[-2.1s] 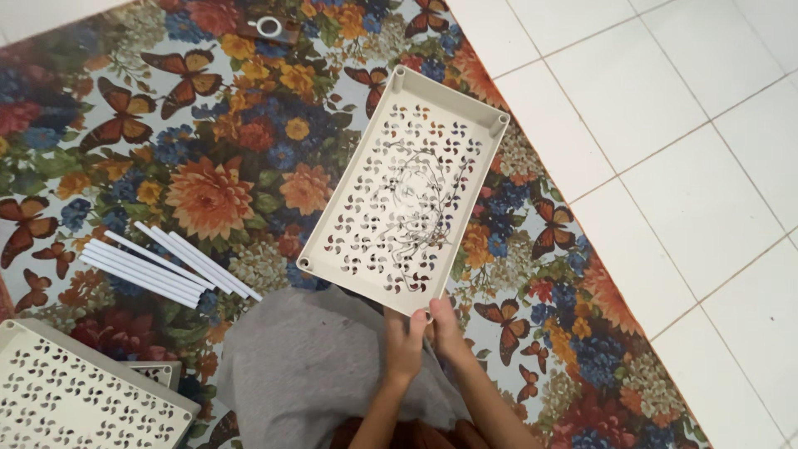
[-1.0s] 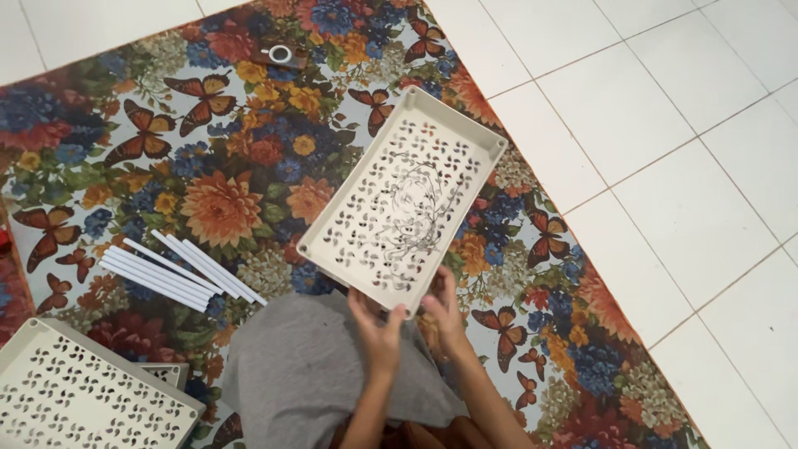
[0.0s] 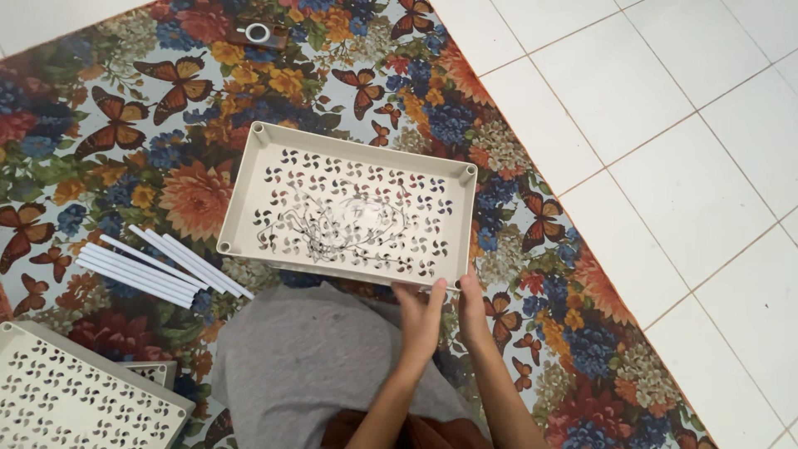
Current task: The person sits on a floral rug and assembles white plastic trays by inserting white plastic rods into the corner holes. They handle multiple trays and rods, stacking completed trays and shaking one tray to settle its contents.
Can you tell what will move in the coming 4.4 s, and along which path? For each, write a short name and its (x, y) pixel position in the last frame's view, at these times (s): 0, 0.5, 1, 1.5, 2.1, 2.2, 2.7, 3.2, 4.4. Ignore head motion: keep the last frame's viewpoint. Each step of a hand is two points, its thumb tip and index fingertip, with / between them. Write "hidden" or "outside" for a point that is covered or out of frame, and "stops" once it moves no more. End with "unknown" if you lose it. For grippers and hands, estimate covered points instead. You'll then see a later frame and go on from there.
white perforated tray rack with a black line drawing: (350, 210) (348, 225) (350, 221) (362, 172) (359, 176) (360, 177) (353, 183) (365, 184) (369, 210)
left hand: (439, 283)/(409, 265) (443, 309)/(441, 294) (437, 299)/(425, 273) (363, 260)/(361, 241) (388, 286)/(382, 274) (403, 277)/(389, 263) (420, 282)/(414, 264) (422, 287)/(419, 268) (415, 295)/(364, 284)
right hand: (468, 279)/(454, 261) (469, 302)/(445, 283) (467, 296)/(442, 283) (503, 258)/(480, 238) (450, 266)/(437, 260) (445, 262)/(436, 258) (436, 264)/(425, 251) (437, 268)/(425, 258) (456, 279)/(454, 267)

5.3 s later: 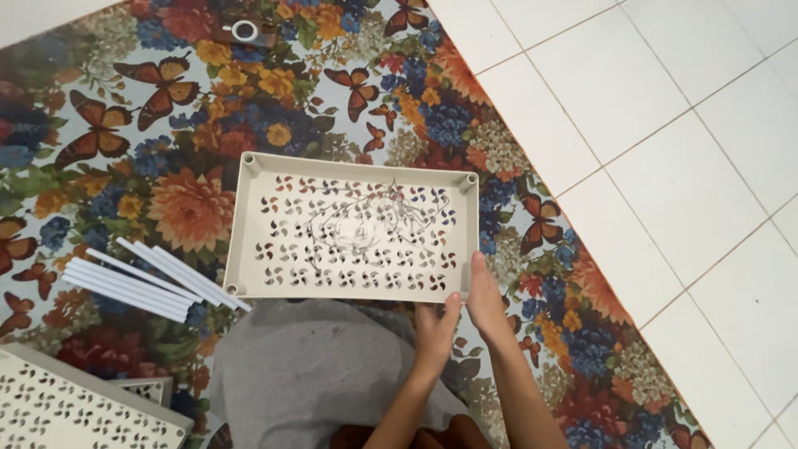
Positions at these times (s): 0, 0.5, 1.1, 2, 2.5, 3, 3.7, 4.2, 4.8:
white perforated tray rack with a black line drawing: (354, 229) (359, 224) (384, 185) (375, 177) (379, 174) (394, 189) (366, 197) (346, 209) (355, 208)
left hand: (455, 295)/(444, 275) (453, 289)/(434, 265) (344, 261)/(330, 245) (436, 274)/(428, 256) (382, 282)/(356, 278) (349, 277)/(311, 260) (344, 271)/(300, 270) (392, 288)/(356, 281) (405, 290)/(359, 275)
right hand: (481, 254)/(459, 261) (482, 252)/(458, 253) (464, 283)/(440, 296) (460, 221)/(446, 217) (463, 217)/(437, 226) (387, 292)/(397, 266) (491, 246)/(485, 244) (451, 253)/(461, 246) (463, 247)/(475, 238)

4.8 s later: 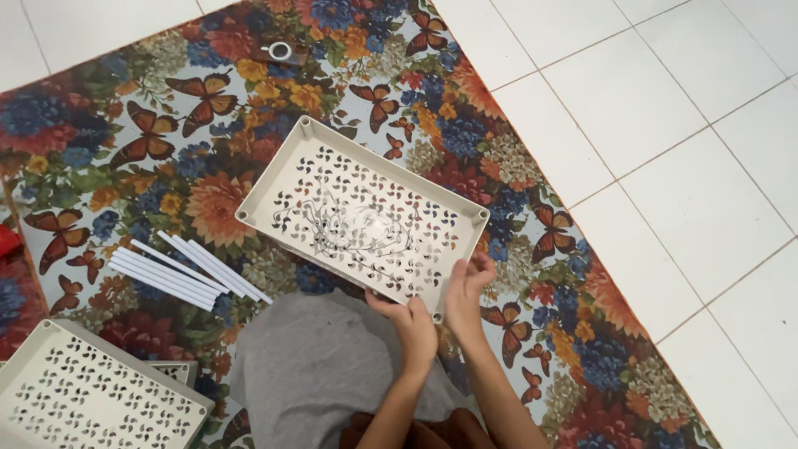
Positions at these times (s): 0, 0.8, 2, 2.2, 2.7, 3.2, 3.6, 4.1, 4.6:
white perforated tray rack with a black line drawing: (365, 221) (373, 200) (373, 205) (395, 205) (405, 218) (439, 230) (452, 248) stops
left hand: (411, 300)/(368, 286) (436, 295)/(443, 307) (331, 283)/(341, 253) (354, 279)/(374, 262) (394, 284)/(411, 269) (378, 294)/(386, 270) (273, 312)/(266, 300) (249, 316)/(242, 302) (260, 312)/(255, 298)
right hand: (467, 260)/(479, 253) (468, 224)/(463, 235) (394, 303)/(391, 302) (449, 269)/(445, 286) (446, 311)/(441, 296) (525, 279)/(516, 270) (339, 334)/(328, 327) (263, 303)/(263, 292) (267, 302)/(271, 292)

